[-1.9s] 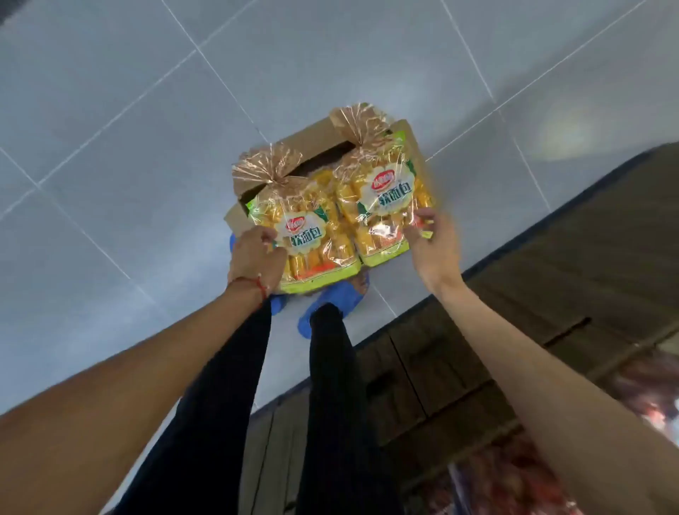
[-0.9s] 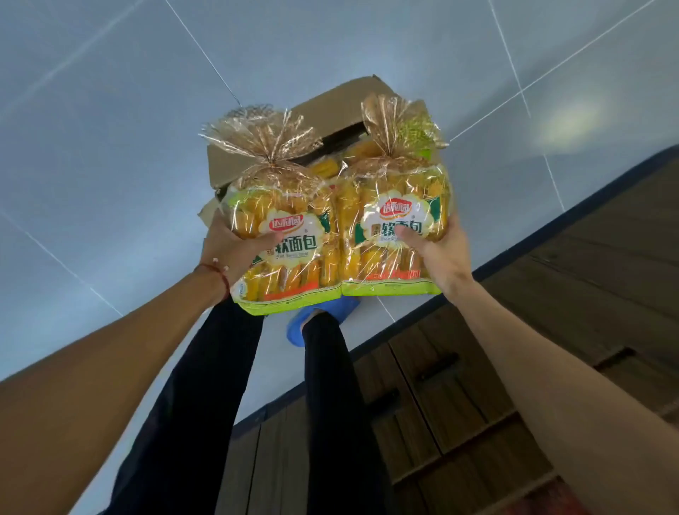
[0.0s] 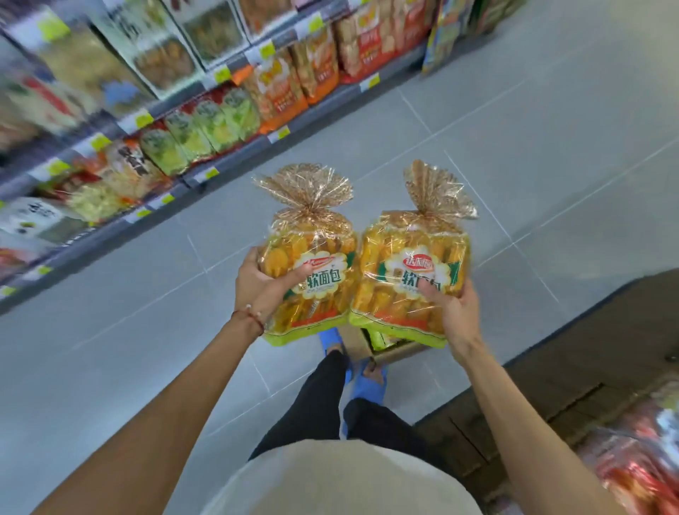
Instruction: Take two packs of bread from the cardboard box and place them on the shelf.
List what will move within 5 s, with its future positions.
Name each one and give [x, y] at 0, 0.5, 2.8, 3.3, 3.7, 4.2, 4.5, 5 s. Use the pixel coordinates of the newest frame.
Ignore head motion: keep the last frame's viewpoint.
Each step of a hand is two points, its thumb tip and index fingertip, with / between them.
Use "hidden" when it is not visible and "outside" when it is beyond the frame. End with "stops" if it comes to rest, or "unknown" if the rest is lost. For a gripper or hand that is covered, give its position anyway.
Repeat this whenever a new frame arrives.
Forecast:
gold-tied bag of bread: [308, 274] [172, 246] hidden hidden hidden outside outside outside
gold-tied bag of bread: [412, 274] [348, 190] outside outside outside outside outside outside
left hand: [314, 269]/[281, 248] [156, 232]/[80, 196] unknown
right hand: [416, 285]/[436, 262] [359, 210]/[382, 168] outside outside outside outside outside outside

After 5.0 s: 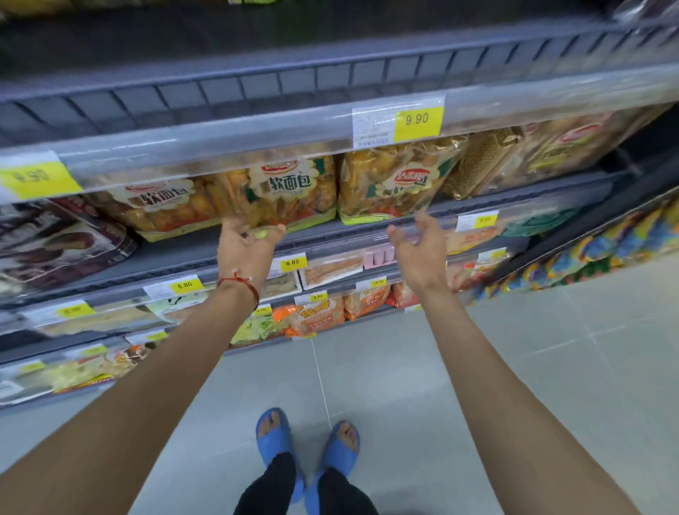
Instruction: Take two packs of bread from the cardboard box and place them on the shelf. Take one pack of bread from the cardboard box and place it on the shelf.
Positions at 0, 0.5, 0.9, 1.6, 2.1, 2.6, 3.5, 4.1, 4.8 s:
left hand: [284, 226]/[253, 221] [264, 369]/[269, 357] outside outside outside outside outside outside outside
right hand: [389, 227]/[415, 217] [335, 393]/[341, 384] outside outside outside outside outside outside outside

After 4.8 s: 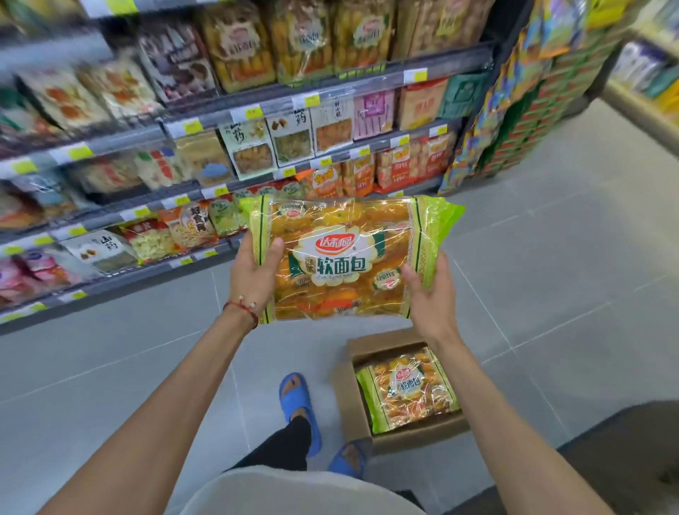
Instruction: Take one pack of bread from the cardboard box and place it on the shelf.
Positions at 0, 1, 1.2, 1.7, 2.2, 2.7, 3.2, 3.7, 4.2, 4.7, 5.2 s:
flat green-edged bread pack: [342, 257] outside outside outside outside outside outside stops
left hand: [282, 235]/[264, 226] outside outside outside outside outside outside [265, 40]/[269, 22] [299, 191]/[312, 182] [356, 332]/[366, 332] [393, 324]/[395, 324]
right hand: [404, 263]/[418, 242] outside outside outside outside outside outside [303, 50]/[297, 29] [337, 228]/[340, 219] [408, 401]/[412, 392] [456, 378]/[457, 371]

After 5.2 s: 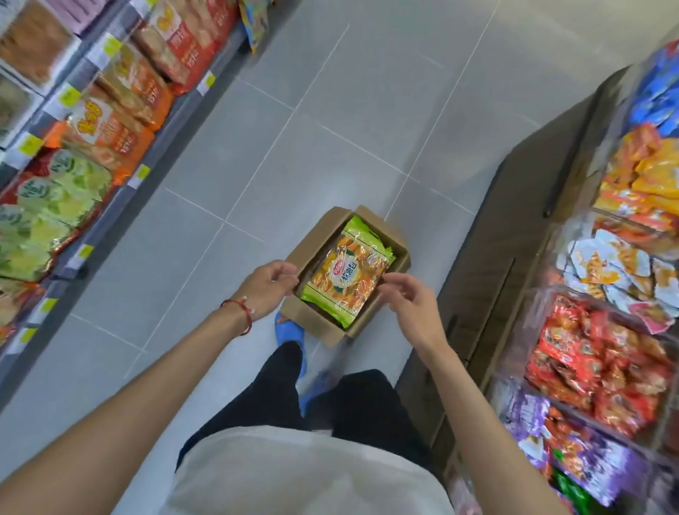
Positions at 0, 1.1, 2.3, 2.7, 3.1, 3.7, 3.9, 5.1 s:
flat green-edged bread pack: [346, 271] [346, 268] [313, 269] [279, 277] [211, 301] outside outside hidden
left hand: [295, 277]/[298, 272] [335, 286]/[320, 301] [274, 269]/[267, 270] [217, 285]/[209, 280] [95, 351]/[90, 336] outside outside unknown
right hand: [384, 286]/[382, 277] [372, 243]/[378, 233] [346, 258]/[352, 247] [326, 262]/[333, 242] [276, 267]/[304, 220] outside outside unknown

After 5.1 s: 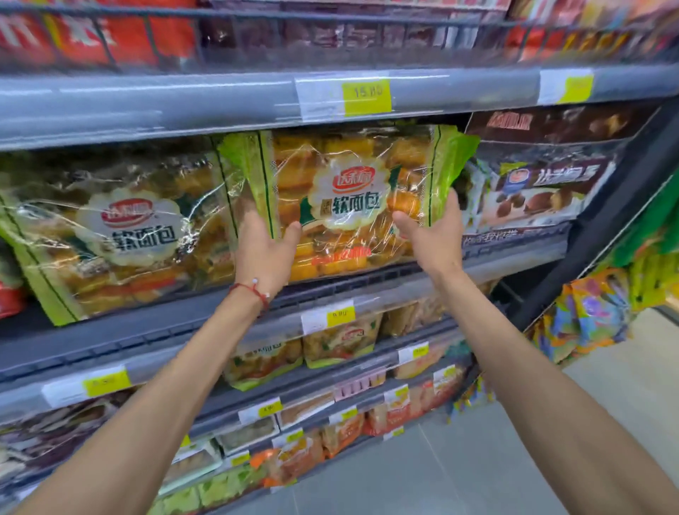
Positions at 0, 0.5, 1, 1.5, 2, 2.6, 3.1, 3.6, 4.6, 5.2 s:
left hand: [293, 223]/[277, 221] [303, 213]/[266, 183] [304, 219]/[267, 185] [329, 282]/[329, 253] [322, 435]/[341, 421] outside unknown
right hand: [395, 209]/[452, 189] [368, 203]/[416, 176] [394, 211]/[424, 186] [393, 288]/[390, 270] [352, 483]/[356, 468] outside unknown

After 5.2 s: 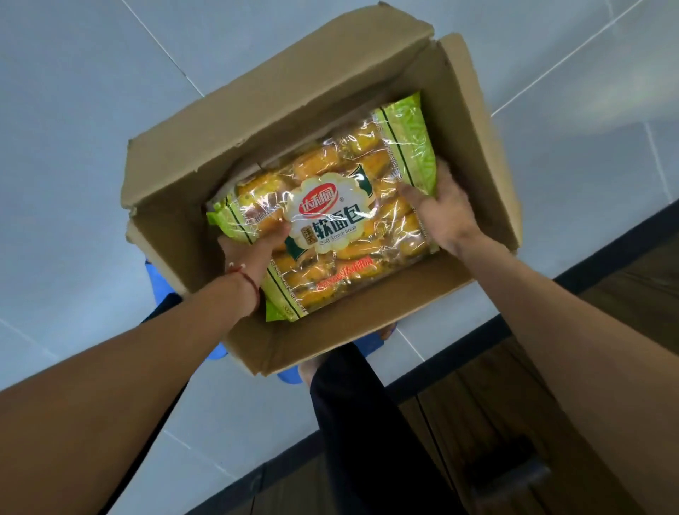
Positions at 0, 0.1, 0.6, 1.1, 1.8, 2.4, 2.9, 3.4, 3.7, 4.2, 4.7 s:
flat green-edged bread pack: [329, 210] [328, 211] [293, 255] hidden hidden hidden hidden hidden hidden hidden hidden
left hand: [291, 227]/[243, 231] [292, 225]/[244, 230] [194, 271]/[168, 246] unknown
right hand: [398, 175]/[425, 155] [398, 174]/[424, 155] [409, 224]/[435, 184] unknown

